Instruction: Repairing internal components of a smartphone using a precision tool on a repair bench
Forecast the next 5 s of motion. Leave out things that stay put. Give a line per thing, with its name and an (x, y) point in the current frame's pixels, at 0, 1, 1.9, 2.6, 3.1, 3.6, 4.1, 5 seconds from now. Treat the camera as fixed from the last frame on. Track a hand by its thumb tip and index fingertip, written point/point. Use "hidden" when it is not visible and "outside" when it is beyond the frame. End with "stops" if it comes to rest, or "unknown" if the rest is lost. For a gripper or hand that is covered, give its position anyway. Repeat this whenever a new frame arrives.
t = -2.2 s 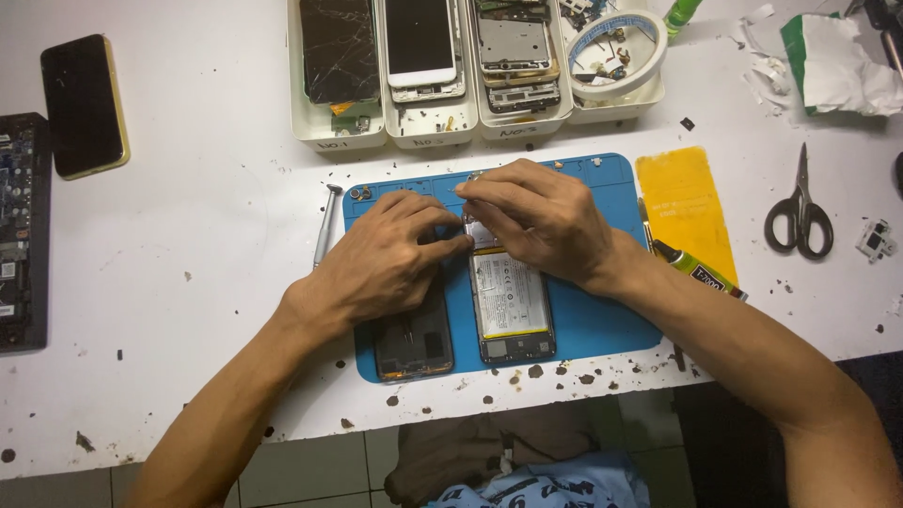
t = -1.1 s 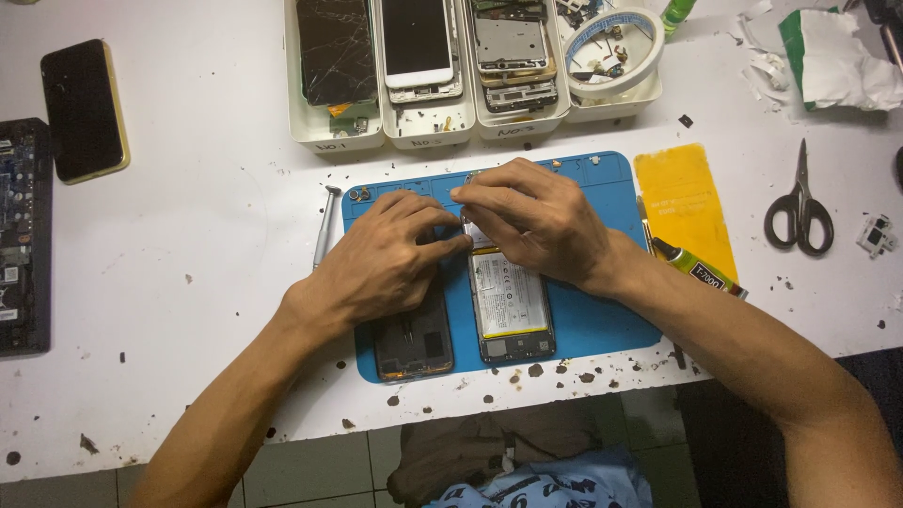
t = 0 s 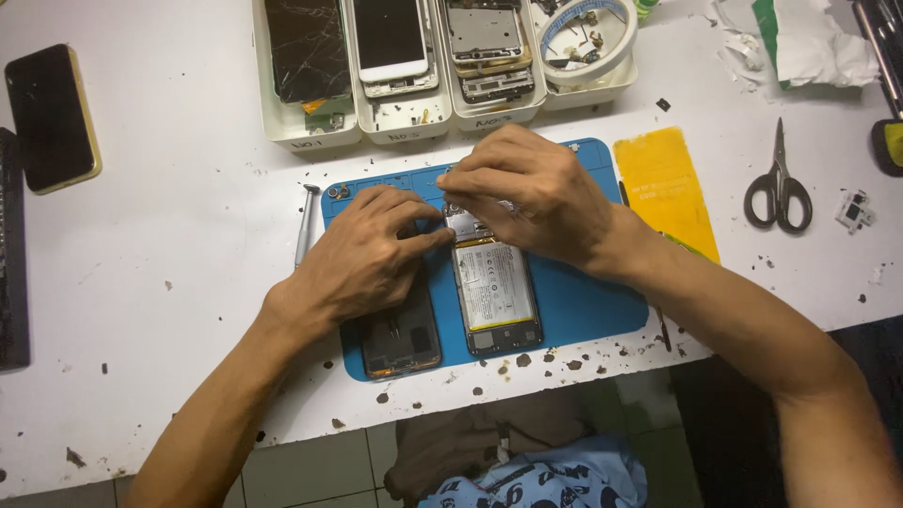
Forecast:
left hand: (418, 243)/(448, 236) (415, 243)/(449, 236) (416, 243)/(448, 236) (417, 244)/(447, 239) (418, 244)/(448, 237) (417, 246)/(446, 239) (299, 160)/(315, 146) (233, 148)/(217, 113)
right hand: (454, 190)/(443, 192) (452, 196)/(428, 196) (450, 198)/(426, 196) (447, 205)/(430, 189) (448, 199)/(437, 197) (448, 202)/(435, 190) stops

